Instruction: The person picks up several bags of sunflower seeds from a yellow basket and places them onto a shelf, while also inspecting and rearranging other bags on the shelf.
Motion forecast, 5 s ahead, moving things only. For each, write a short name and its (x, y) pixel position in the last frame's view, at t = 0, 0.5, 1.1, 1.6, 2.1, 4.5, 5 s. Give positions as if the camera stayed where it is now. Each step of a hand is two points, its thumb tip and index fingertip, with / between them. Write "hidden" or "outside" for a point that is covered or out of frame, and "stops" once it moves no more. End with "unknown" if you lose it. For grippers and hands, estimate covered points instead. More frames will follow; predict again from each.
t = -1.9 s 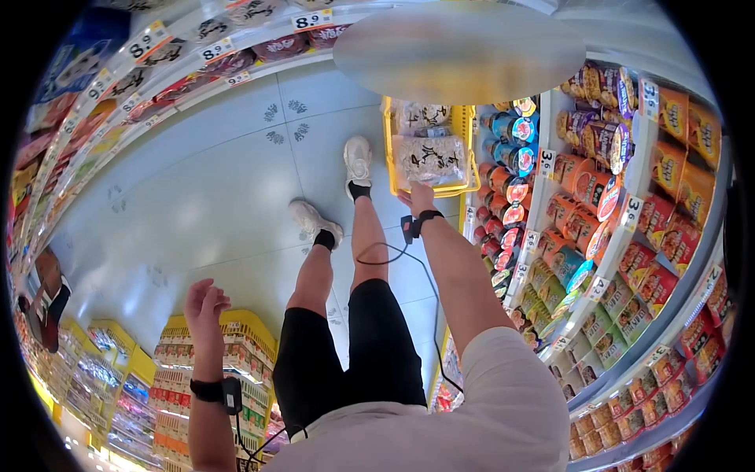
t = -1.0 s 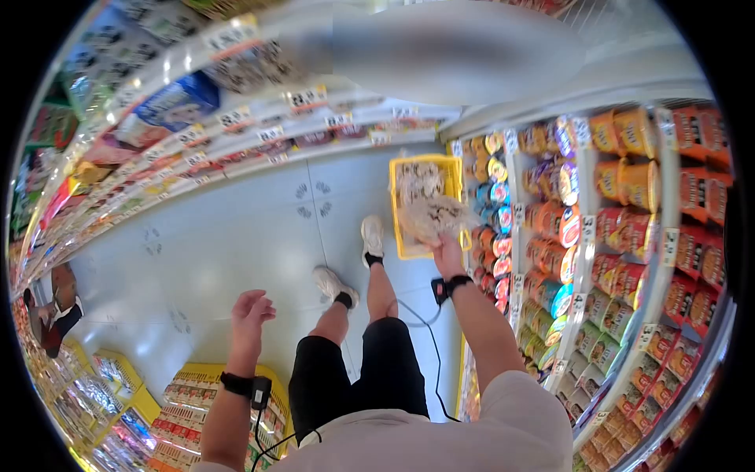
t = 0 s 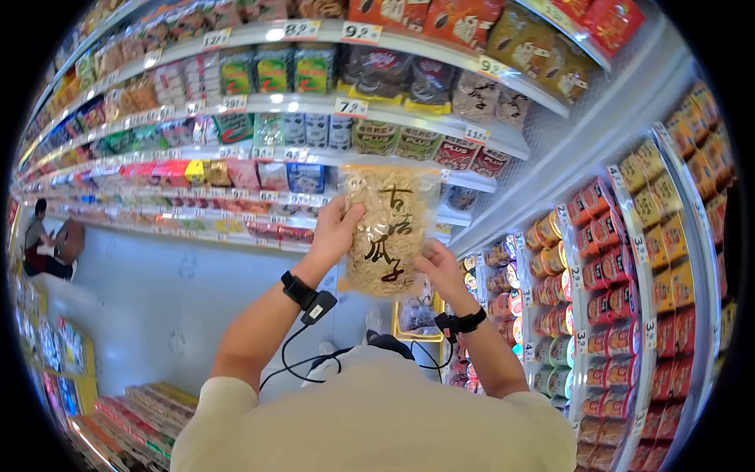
clear bag of pale sunflower seeds: (386, 231) (409, 223) (502, 177) (527, 128) (528, 120) hidden hidden
left hand: (361, 207)/(365, 201) (388, 186)/(385, 198) (490, 182)/(481, 171) (516, 141)/(510, 133) (517, 126)/(510, 117) (475, 124)/(473, 127) (277, 205)/(278, 207)
right hand: (414, 258)/(414, 253) (430, 245)/(432, 242) (514, 199)/(512, 198) (538, 139)/(537, 140) (539, 114)/(545, 116) (511, 121)/(535, 111) (501, 202)/(502, 201)

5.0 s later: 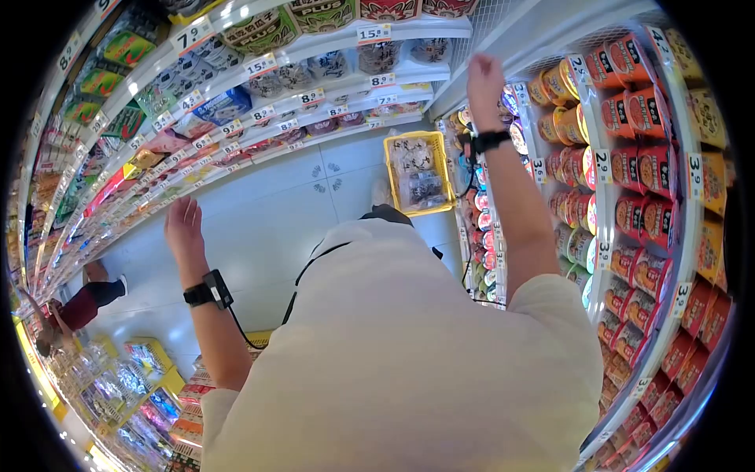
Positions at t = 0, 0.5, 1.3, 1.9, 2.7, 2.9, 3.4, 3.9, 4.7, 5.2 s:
clear bag of pale sunflower seeds: (415, 159) (415, 159) (415, 159) (409, 155) (421, 155) (396, 155) (245, 224) (211, 272) (335, 119) (440, 12)
left hand: (174, 203)/(180, 198) (212, 248)/(217, 243) (268, 238)/(270, 236) (314, 228)/(316, 226) (307, 207)/(310, 205) (320, 200)/(313, 182) (207, 233)/(202, 220) (140, 266)/(149, 261) (262, 61)/(280, 59) (434, 80)/(421, 62)
right hand: (473, 60)/(477, 57) (448, 253)/(451, 249) (408, 194)/(415, 198) (391, 161)/(398, 167) (428, 155)/(424, 159) (412, 157)/(405, 158) (288, 197)/(291, 197) (248, 306)/(244, 291) (330, 197)/(399, 106) (436, 51)/(477, 25)

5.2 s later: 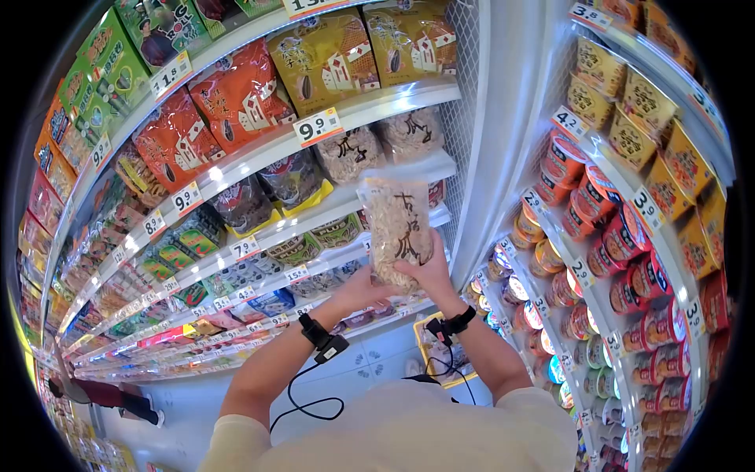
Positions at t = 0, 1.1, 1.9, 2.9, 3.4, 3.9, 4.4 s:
clear bag of pale sunflower seeds: (398, 230) (348, 159) (354, 155) stops
left hand: (397, 287)/(393, 274) (335, 180)/(329, 181) (346, 179)/(344, 141) (343, 169)/(340, 137) (317, 216)/(315, 208) (301, 347)/(302, 349) (334, 375)/(335, 377)
right hand: (396, 265)/(426, 228) (346, 160)/(376, 119) (356, 169)/(378, 120) (412, 158)/(417, 136) (449, 248)/(452, 241) (450, 354)/(452, 358) (418, 326)/(419, 322)

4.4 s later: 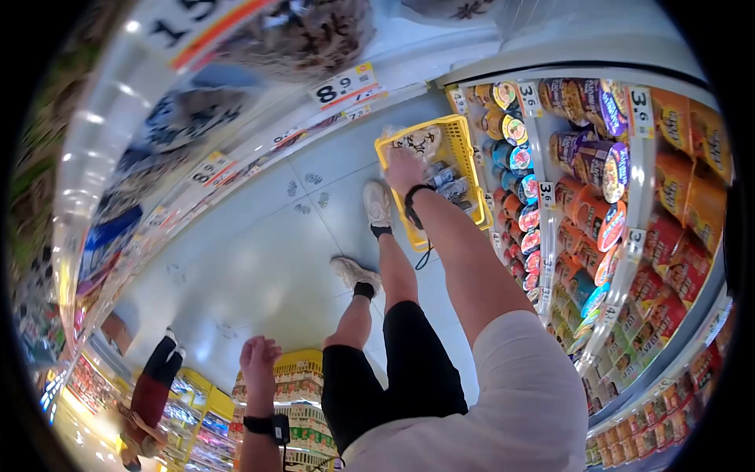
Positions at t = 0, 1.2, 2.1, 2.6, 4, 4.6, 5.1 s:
clear bag of pale sunflower seeds: (418, 145) (418, 144) (439, 202) (338, 463) outside outside hidden
left hand: (260, 341)/(261, 340) (286, 332)/(289, 330) (253, 372)/(256, 366) outside outside unknown
right hand: (390, 165)/(392, 154) (376, 156)/(387, 157) (466, 215)/(461, 219) outside outside unknown

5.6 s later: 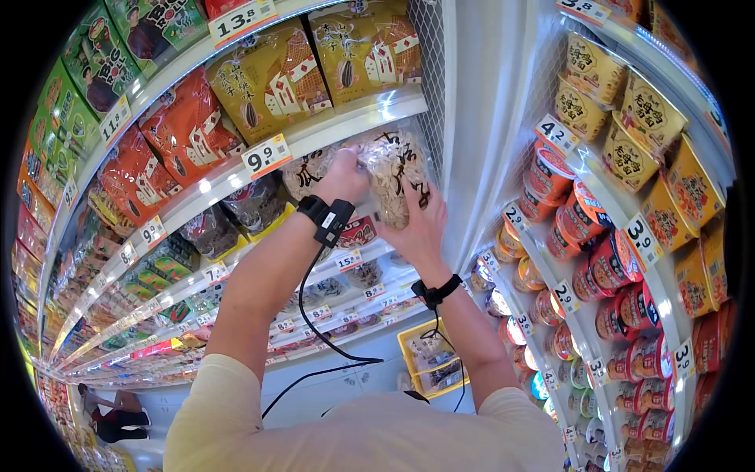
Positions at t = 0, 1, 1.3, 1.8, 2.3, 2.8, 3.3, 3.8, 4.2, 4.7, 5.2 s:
clear bag of pale sunflower seeds: (394, 175) (384, 153) stops
left hand: (356, 146)/(367, 143) (349, 137)/(352, 130) (354, 145)/(353, 139) (345, 128)/(346, 132) (358, 149)/(347, 137) (375, 190)/(383, 163) (369, 195)/(375, 162) (320, 252)/(317, 231) (254, 376)/(256, 373) (286, 466)/(289, 466) (277, 465)/(277, 462)
right hand: (384, 224)/(405, 179) (378, 164)/(388, 128) (368, 159)/(385, 124) (357, 171)/(384, 126) unknown

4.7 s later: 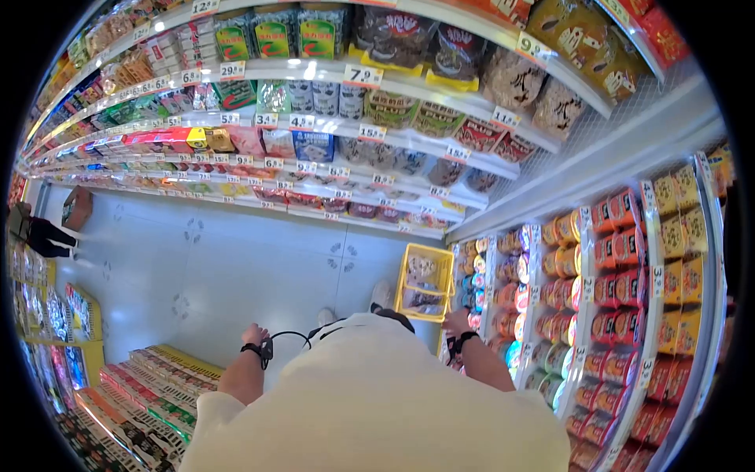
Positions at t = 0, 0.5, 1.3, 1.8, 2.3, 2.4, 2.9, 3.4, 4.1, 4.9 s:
left hand: (256, 324)/(258, 325) (245, 318)/(244, 315) (276, 328)/(274, 321) (268, 325)/(268, 321) (242, 334)/(242, 329) (248, 337)/(248, 333) (274, 324)/(274, 320) (308, 310)/(307, 306) (345, 304)/(345, 303) (355, 297)/(354, 297)
right hand: (445, 317)/(444, 319) (434, 335)/(435, 337) (429, 356)/(430, 358) (424, 340)/(427, 339) (424, 345)/(431, 339) (425, 341)/(431, 338) (431, 341)/(430, 346) (423, 331)/(425, 333) (425, 287)/(423, 286) (414, 305)/(413, 310)

